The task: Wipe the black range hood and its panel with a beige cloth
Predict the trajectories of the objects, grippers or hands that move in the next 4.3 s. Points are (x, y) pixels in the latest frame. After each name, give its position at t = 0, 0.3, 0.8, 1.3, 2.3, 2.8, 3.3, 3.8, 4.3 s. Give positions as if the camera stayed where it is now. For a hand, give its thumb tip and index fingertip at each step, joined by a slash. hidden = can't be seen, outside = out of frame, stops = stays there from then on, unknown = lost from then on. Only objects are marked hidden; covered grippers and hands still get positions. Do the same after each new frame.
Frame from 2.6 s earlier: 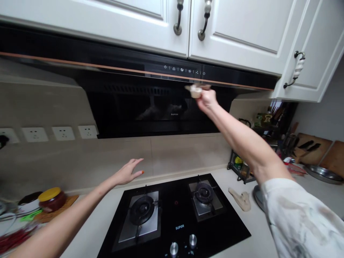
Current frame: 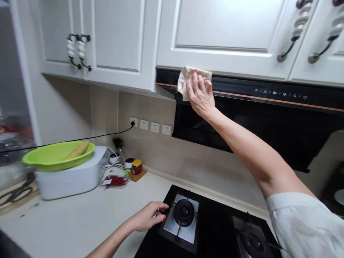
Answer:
beige cleaning cloth: (191, 81) (159, 79) (184, 86) (245, 98) hidden hidden (224, 116) (179, 105) (227, 129)
left hand: (166, 218)/(170, 210) (158, 218)/(163, 210) (161, 218)/(165, 211) (183, 206)/(185, 200) unknown
right hand: (188, 94)/(186, 80) (161, 92)/(154, 81) (193, 100)/(176, 94) (244, 111)/(233, 102) (247, 157)/(245, 146) (237, 168)/(239, 151) stops

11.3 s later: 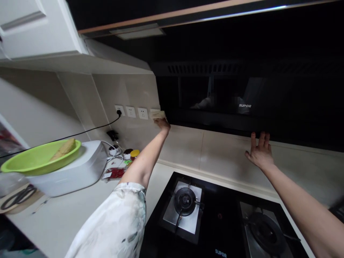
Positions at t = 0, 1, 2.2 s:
beige cleaning cloth: (158, 115) (180, 119) (206, 123)
left hand: (179, 119)/(174, 115) (181, 131)/(184, 125) (190, 128)/(189, 116)
right hand: (245, 151)/(254, 132) (247, 152)/(253, 133) (207, 128)/(205, 124)

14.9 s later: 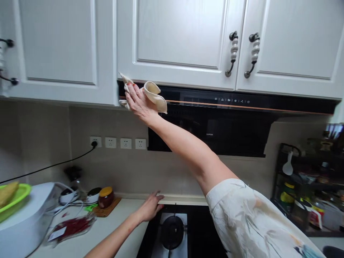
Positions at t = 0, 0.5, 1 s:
beige cleaning cloth: (146, 95) (160, 99) (227, 116)
left hand: (161, 205)/(164, 198) (162, 219)/(165, 216) (154, 190)/(158, 187)
right hand: (129, 97)/(131, 103) (148, 103)/(142, 102) (212, 115)/(207, 105)

